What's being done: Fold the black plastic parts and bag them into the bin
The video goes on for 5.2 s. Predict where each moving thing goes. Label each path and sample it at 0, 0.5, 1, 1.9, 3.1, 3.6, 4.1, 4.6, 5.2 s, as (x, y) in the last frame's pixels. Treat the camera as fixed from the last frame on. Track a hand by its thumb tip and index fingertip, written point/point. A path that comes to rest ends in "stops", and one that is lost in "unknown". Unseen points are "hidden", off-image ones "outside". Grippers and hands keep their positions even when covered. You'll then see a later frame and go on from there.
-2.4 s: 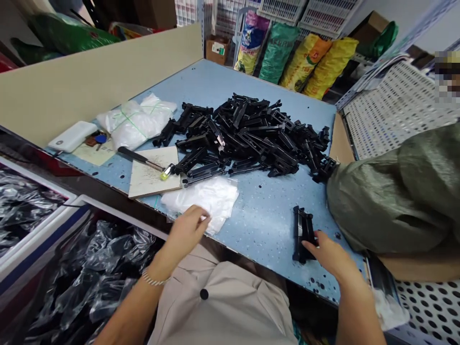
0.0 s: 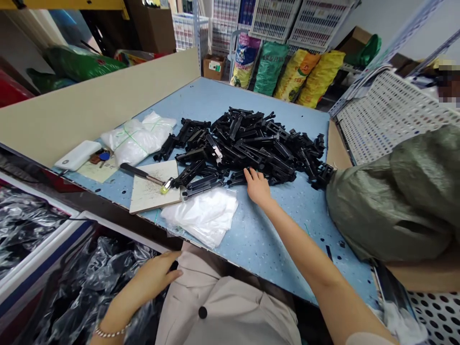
black folding plastic part: (241, 178) (251, 186) (284, 218) (276, 240) hidden (285, 240) stops
black folding plastic part: hidden hidden hidden (292, 190) (263, 222) (253, 204) (248, 214) (268, 218) (272, 230)
black folding plastic part: hidden hidden hidden hidden (304, 185) (304, 185) (302, 187) (308, 199) (308, 199)
left hand: (178, 270)/(185, 255) (241, 231)/(244, 220) (277, 228)/(266, 203) (266, 225)/(263, 215) (275, 220)/(268, 210) (259, 203)/(251, 189) (255, 220)/(243, 199) (266, 229)/(265, 202) (265, 241)/(272, 213)
right hand: (252, 184)/(245, 171) (257, 192)/(257, 189) (282, 218)/(278, 214) (297, 185)/(298, 185) (279, 204)/(277, 202) (257, 231)/(257, 242) (301, 191)/(305, 186) (285, 212)/(281, 229) (293, 230)/(287, 245)

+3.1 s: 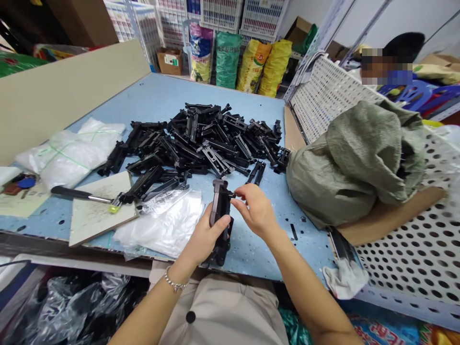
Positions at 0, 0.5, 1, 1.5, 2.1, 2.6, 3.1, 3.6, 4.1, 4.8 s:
black folding plastic part: (221, 220) (211, 203) (210, 214) (226, 215) (229, 227) (234, 231) (233, 231) (234, 235) (231, 237) (223, 226)
black folding plastic part: (255, 174) (255, 174) (262, 175) (266, 185) stops
left hand: (230, 217)/(227, 206) (215, 202)/(208, 188) (217, 219)/(203, 200) (225, 226)/(221, 199) (224, 240)/(226, 210) (226, 244)/(230, 214) (223, 246)/(228, 214) (223, 250)/(229, 218) (221, 251)/(227, 218) (221, 241)/(221, 208)
right hand: (232, 199)/(232, 196) (218, 230)/(222, 240) (263, 178)/(267, 172) (240, 205)/(239, 223) (246, 223)/(245, 237) (249, 223)/(248, 243) (247, 233)/(252, 241) (246, 238)/(254, 246) (243, 238)/(249, 253) (239, 216)/(234, 236)

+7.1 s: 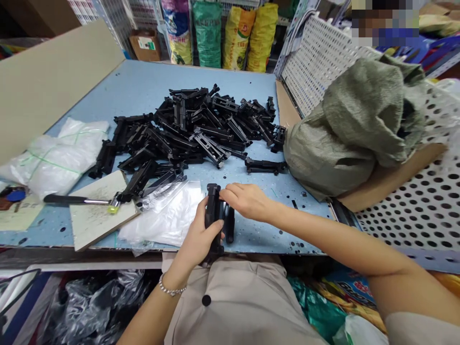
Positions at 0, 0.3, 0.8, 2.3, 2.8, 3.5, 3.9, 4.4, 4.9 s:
black folding plastic part: (213, 218) (213, 216) (251, 224) stops
black folding plastic part: (265, 166) (258, 164) (238, 194) stops
black folding plastic part: hidden hidden hidden (248, 169) (231, 194) (203, 204) (207, 204) (224, 208) (222, 195)
black folding plastic part: (210, 147) (210, 147) (210, 147) (210, 147) (210, 147) (210, 147) (210, 147) (210, 147) (214, 138)
left hand: (221, 219)/(210, 197) (216, 209)/(214, 201) (244, 202)/(238, 183) (228, 199)/(222, 187) (239, 197)/(218, 174) (211, 194)/(203, 183) (208, 197)/(202, 188) (220, 200)/(215, 203) (211, 206)/(210, 195)
right hand: (223, 199)/(222, 201) (256, 169)/(248, 162) (250, 189)/(239, 186) (258, 172)/(260, 181) (242, 181)/(238, 175) (232, 200)/(231, 202) (228, 223)/(231, 227) (254, 188)/(247, 181) (222, 147)/(228, 142)

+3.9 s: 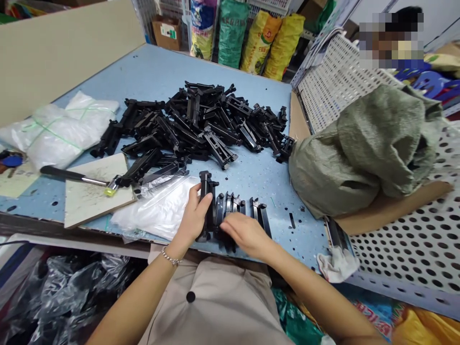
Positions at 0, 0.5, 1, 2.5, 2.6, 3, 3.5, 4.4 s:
black folding plastic part: (206, 203) (222, 210) (221, 195) stops
black folding plastic part: (218, 148) (218, 148) (224, 138) (214, 200) (212, 198) (192, 256) (215, 189) (199, 191)
left hand: (208, 196)/(203, 185) (219, 200)/(212, 203) (210, 205)/(210, 194) (217, 189)/(215, 184) (210, 187)/(216, 188) (207, 221)/(214, 251) (165, 196)/(155, 189) (188, 212)/(183, 207)
right hand: (224, 226)/(226, 230) (254, 195)/(248, 186) (230, 148)/(236, 144) (262, 214)/(266, 199) (261, 207)/(263, 193) (222, 242)/(210, 228) (226, 209)/(223, 204) (213, 209)/(208, 206)

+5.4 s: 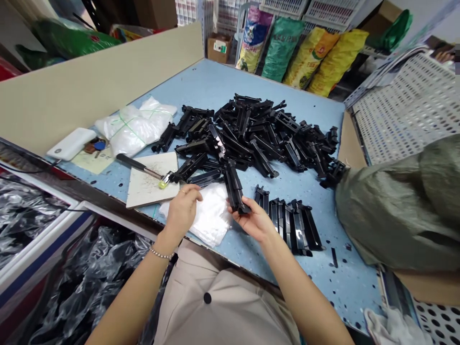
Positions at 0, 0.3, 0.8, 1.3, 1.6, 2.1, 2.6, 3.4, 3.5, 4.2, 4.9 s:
black folding plastic part: (278, 218) (278, 218) (278, 218) (278, 218) (278, 218) (278, 218) (278, 218) (278, 218) (278, 218) (279, 228) (258, 211)
black folding plastic part: (262, 201) (262, 201) (262, 201) (259, 210) (258, 210) (263, 202) (231, 217) (240, 215) (239, 215) hidden hidden
black folding plastic part: (233, 187) (226, 210) (215, 207) (135, 261) hidden hidden hidden hidden hidden hidden hidden
small clear plastic bag: (208, 206) (212, 211) (214, 203) (138, 256) hidden hidden hidden hidden hidden hidden hidden
small clear plastic bag: hidden hidden hidden hidden hidden (214, 208) (212, 214) (217, 198) (218, 193) hidden hidden
left hand: (195, 200)/(201, 201) (200, 201)/(208, 190) (217, 249)/(237, 224) (148, 261)/(148, 259) (220, 209)/(217, 209) (212, 204)/(207, 206) (204, 212)/(220, 198) (197, 219)/(210, 207) (200, 219)/(209, 201) (128, 242)/(128, 239) (212, 203)/(207, 207)
right hand: (241, 197)/(236, 197) (240, 216)/(226, 224) (221, 231)/(216, 231) (264, 222)/(267, 213) (259, 220)/(262, 211) (262, 215)/(259, 208) (235, 225)/(226, 227) (243, 231)/(236, 226) (240, 230)/(232, 225) (290, 217)/(273, 204) (264, 218)/(255, 213)

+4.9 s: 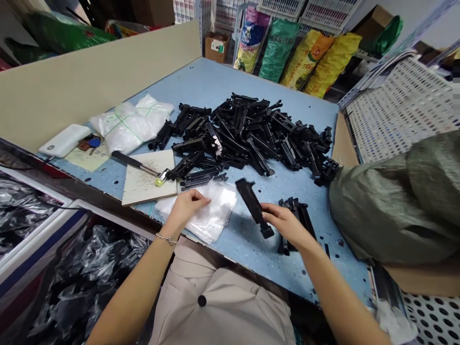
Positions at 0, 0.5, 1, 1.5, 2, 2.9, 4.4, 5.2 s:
black folding plastic part: (289, 228) (289, 228) (289, 228) (289, 228) (289, 228) (289, 228) (271, 219) (221, 195)
black folding plastic part: (254, 206) (217, 187) (223, 191) (219, 219) (227, 213) (254, 237) hidden hidden
small clear plastic bag: hidden hidden (202, 207) (205, 211) (204, 208) (212, 202) hidden hidden
left hand: (209, 199)/(204, 204) (205, 202)/(197, 202) (189, 202)/(200, 196) (196, 215)/(209, 196) (195, 222)/(205, 200) (199, 212)/(209, 194) (209, 202)/(202, 206) (180, 206)/(189, 204)
right hand: (260, 214)/(251, 210) (220, 197)/(218, 201) (223, 202)/(220, 204) (220, 222)/(215, 214) (227, 220)/(224, 226) (248, 244)/(232, 241) (270, 229)/(265, 223) (227, 208)/(225, 207)

